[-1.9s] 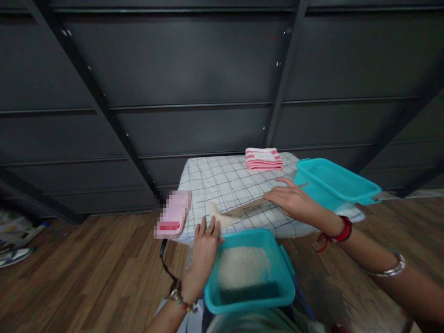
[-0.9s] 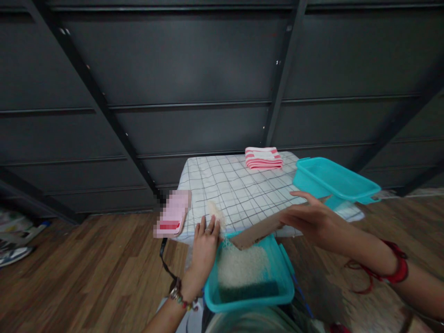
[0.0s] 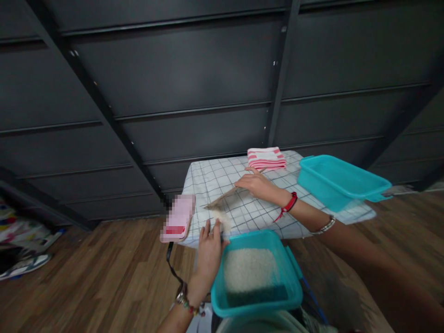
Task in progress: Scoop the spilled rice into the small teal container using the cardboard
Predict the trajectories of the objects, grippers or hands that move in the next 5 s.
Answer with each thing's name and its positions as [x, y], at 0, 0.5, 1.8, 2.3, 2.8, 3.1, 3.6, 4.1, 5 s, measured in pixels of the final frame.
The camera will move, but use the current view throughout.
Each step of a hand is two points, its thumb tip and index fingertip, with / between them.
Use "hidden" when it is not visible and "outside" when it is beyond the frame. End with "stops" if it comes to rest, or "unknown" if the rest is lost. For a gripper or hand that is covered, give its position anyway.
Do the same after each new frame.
brown cardboard sheet: [230, 193] [236, 191] [236, 196] [251, 192] [262, 204] [272, 206] [278, 231] [255, 208] [249, 209]
small pile of white rice: [221, 218] [225, 219] [226, 223] [233, 221] [235, 224] [235, 224] [225, 228] [224, 227] hidden
left hand: [219, 238]/[220, 222] [222, 240]/[221, 222] [222, 239]/[215, 230] [221, 239]/[216, 229] [220, 238]/[216, 228] [220, 238]/[217, 228] [217, 238]/[216, 228] [221, 238]/[216, 228] [221, 237]/[201, 218]
right hand: [244, 184]/[234, 189] [255, 179]/[243, 183] [254, 184]/[242, 189] [271, 182]/[257, 185] [287, 195]/[269, 198] [287, 202]/[273, 206] [301, 231]/[282, 237] [268, 208]/[257, 212] [268, 200]/[253, 208]

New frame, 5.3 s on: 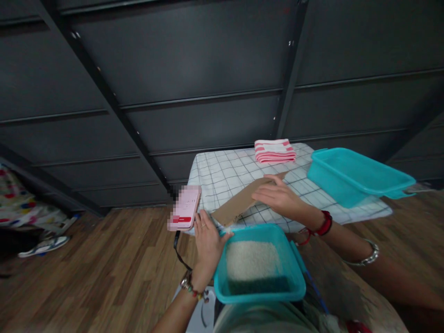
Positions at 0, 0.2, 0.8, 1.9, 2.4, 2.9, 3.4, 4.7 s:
brown cardboard sheet: [247, 199] [253, 202] [259, 195] [289, 219] [295, 225] [293, 218] [279, 193] [277, 193]
left hand: [226, 229]/[203, 209] [226, 229]/[204, 208] [226, 230]/[203, 209] [226, 229]/[205, 209] [225, 227]/[206, 210] [225, 228]/[206, 210] [223, 228]/[211, 212] [222, 226]/[218, 217]
right hand: [260, 195]/[251, 200] [271, 191]/[259, 199] [282, 184]/[267, 190] [320, 215]/[298, 223] [323, 225]/[303, 231] [324, 219]/[301, 221] [292, 195]/[278, 194] [286, 197]/[274, 196]

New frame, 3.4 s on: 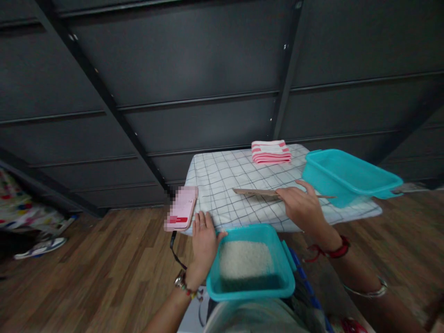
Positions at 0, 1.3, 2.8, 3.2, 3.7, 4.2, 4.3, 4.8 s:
brown cardboard sheet: [273, 194] [271, 194] [265, 199] stops
left hand: [219, 228]/[208, 212] [218, 226]/[215, 217] [227, 231]/[234, 226] [224, 229]/[227, 226] [219, 229]/[222, 226] [208, 239]/[217, 218] [206, 244]/[214, 219] [209, 241]/[211, 217]
right hand: [286, 196]/[272, 195] [280, 198]/[269, 197] [246, 231]/[236, 222] [247, 235]/[236, 223] [240, 240]/[225, 227] [254, 225]/[233, 222] [256, 227]/[233, 222] [263, 230]/[241, 222]

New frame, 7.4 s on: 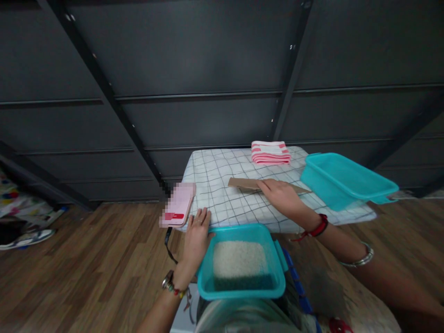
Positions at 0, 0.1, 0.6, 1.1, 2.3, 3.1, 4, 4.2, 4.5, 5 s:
brown cardboard sheet: [265, 186] [266, 186] [276, 225] [276, 233] [274, 190] stops
small teal container with rice: [241, 262] [241, 262] [241, 262] [241, 262] [241, 254] [243, 255] [243, 252] [255, 202] [242, 186] [246, 175]
left hand: [207, 230]/[212, 212] [206, 231]/[212, 213] [207, 231]/[213, 213] [205, 230]/[212, 213] [202, 228]/[222, 218] [207, 228]/[220, 218] [199, 218]/[213, 205] [209, 179]/[220, 169] [212, 169]/[221, 164] [217, 162]/[225, 160]
right hand: [266, 189]/[258, 185] [267, 189]/[260, 188] [298, 226]/[278, 227] [298, 235]/[277, 238] [253, 223]/[235, 214] [243, 223]/[231, 220] [265, 211]/[248, 204] [279, 174]/[259, 169] [266, 167]/[254, 166] [266, 157]/[256, 158]

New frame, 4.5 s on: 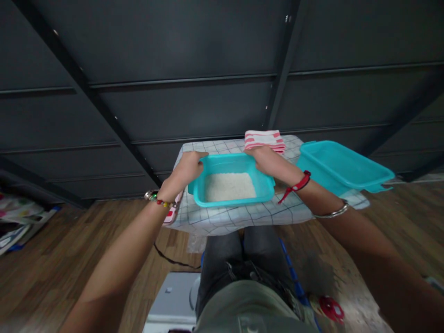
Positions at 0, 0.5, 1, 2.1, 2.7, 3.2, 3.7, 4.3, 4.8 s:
small teal container with rice: [232, 179] [237, 167] [237, 166] [238, 165] [238, 166] [240, 161] [244, 165] [246, 195] [247, 253]
left hand: [199, 163]/[209, 157] [206, 155]/[215, 153] [221, 170]/[219, 158] [208, 159]/[197, 155] [207, 165]/[201, 164] [214, 157]/[207, 150] [219, 170]/[221, 171] [213, 205]/[207, 181] [204, 262]/[202, 226]
right hand: [257, 159]/[245, 158] [257, 148]/[248, 149] [240, 156]/[234, 147] [259, 148]/[260, 141] [261, 156]/[257, 147] [266, 158]/[253, 137] [268, 162]/[261, 145] [275, 188]/[269, 162] unknown

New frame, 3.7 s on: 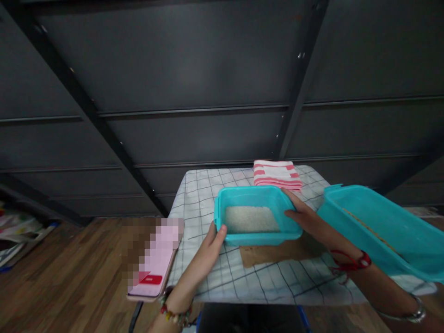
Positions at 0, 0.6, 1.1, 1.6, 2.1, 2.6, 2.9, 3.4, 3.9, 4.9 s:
brown cardboard sheet: [279, 248] [279, 248] [279, 248] [279, 248] [279, 248] [279, 248] [279, 248] [274, 242] [271, 249] [262, 267]
small teal container with rice: [255, 215] [259, 268] outside outside outside outside stops
left hand: [224, 224]/[227, 217] [213, 288]/[208, 236] outside/[198, 306] [201, 331]/[207, 277] [190, 319]/[212, 268] [193, 320]/[217, 269] [192, 324]/[215, 267] [201, 296]/[200, 255] [204, 297]/[203, 257] [205, 296]/[202, 255]
right hand: [285, 211]/[275, 187] [300, 265]/[289, 220] unknown

